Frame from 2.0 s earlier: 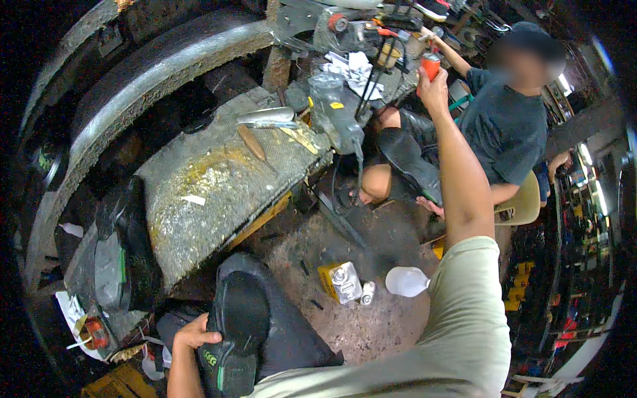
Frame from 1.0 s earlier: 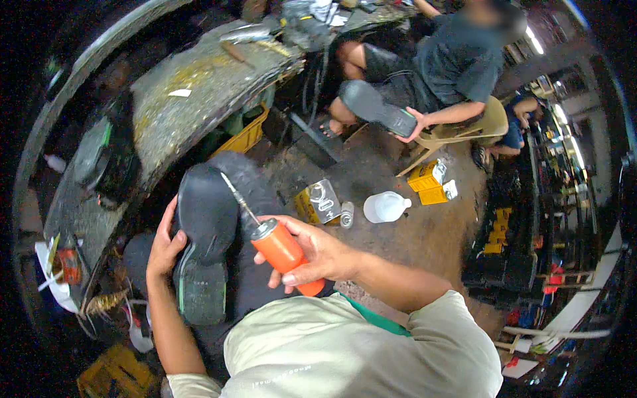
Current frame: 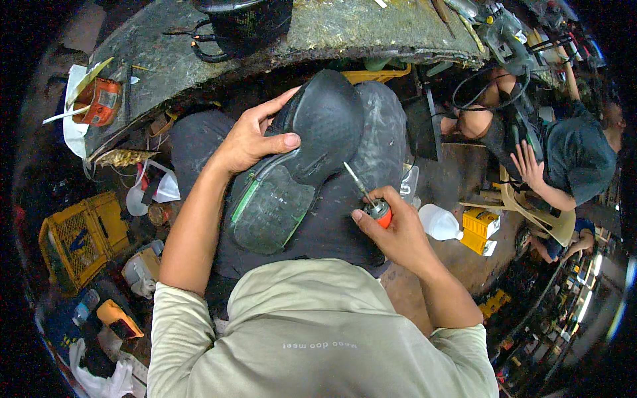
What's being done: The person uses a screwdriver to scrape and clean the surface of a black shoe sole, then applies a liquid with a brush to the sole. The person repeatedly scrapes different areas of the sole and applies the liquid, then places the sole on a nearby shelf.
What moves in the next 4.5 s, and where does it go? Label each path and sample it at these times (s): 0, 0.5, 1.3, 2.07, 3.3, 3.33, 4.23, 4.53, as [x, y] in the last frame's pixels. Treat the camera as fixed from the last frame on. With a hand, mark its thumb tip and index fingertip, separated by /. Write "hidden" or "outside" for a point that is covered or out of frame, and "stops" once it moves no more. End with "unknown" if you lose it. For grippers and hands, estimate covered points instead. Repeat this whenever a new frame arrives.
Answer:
orange-handled screwdriver: [378, 211] [370, 204] [367, 203] [365, 204] [363, 208] stops
right hand: [356, 216]/[369, 202] [352, 206]/[367, 195] [348, 205]/[364, 193] [348, 204]/[363, 195] [347, 209]/[362, 196] stops

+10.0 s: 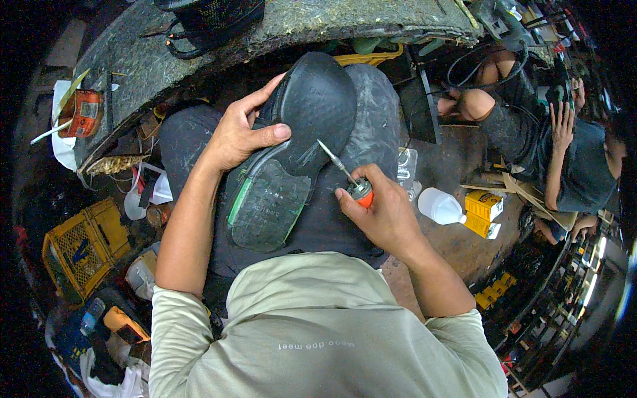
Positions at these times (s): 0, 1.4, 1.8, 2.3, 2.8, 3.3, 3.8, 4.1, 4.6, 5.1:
orange-handled screwdriver: [360, 191] [360, 191] [359, 191] [370, 192] [377, 178] [379, 172] [389, 181] [380, 183] [384, 188] [380, 190]
right hand: [339, 197]/[356, 181] [339, 195]/[356, 180] [338, 196]/[354, 180] [348, 197]/[362, 182] [353, 181]/[368, 165] [354, 174]/[370, 165] [361, 181]/[378, 170] [359, 180]/[373, 172] [370, 187]/[381, 179] [366, 192]/[375, 182]

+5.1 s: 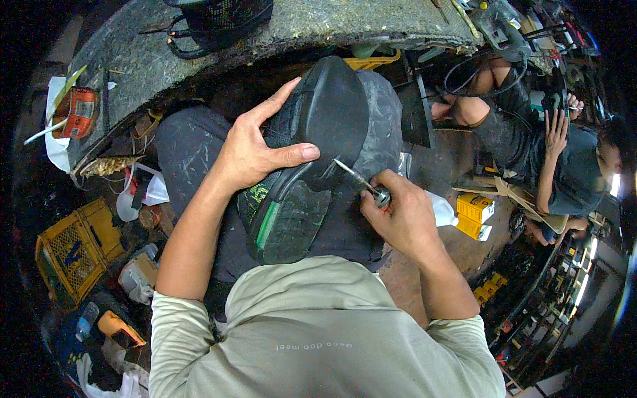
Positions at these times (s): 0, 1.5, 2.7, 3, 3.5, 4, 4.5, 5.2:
left hand: [318, 156]/[299, 85] [318, 143]/[313, 144] [303, 110]/[277, 83] stops

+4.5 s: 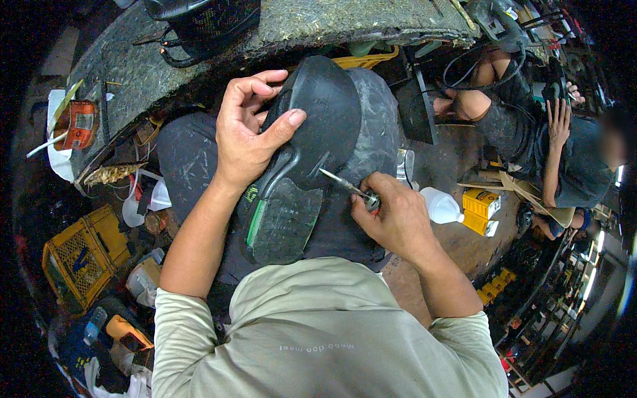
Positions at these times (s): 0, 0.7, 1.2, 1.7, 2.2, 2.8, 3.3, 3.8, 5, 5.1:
orange-handled screwdriver: [370, 201] [371, 200] [370, 200] [370, 201] [371, 196] [368, 198] [376, 184] stops
right hand: [357, 199]/[369, 191] [358, 199]/[369, 190] [357, 200]/[368, 190] [358, 199]/[368, 189] [357, 196]/[368, 188] [353, 198]/[366, 188] [357, 186]/[370, 175] [360, 187]/[373, 174] [370, 164]/[372, 164] [366, 161]/[367, 162]

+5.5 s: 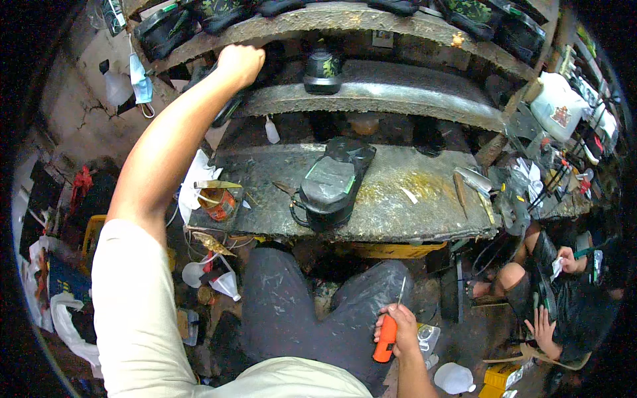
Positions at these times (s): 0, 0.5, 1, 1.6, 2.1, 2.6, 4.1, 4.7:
black sneaker with green accents: [229, 90] [235, 88] [337, 89] [420, 76] stops
black sneaker with green accents: [322, 66] [322, 66] [330, 61] [337, 57] [252, 101] [230, 169] [237, 184] [240, 185]
left hand: [250, 65]/[249, 64] [233, 94]/[224, 63] [306, 108]/[318, 61] [358, 71]/[333, 39] [222, 105]/[238, 99] [181, 212]/[214, 188] [184, 231]/[216, 209] [196, 232]/[223, 212]
right hand: [389, 306]/[383, 311] [388, 305]/[382, 310] [380, 306]/[374, 311] [394, 312]/[386, 314] [402, 310]/[391, 314] stops

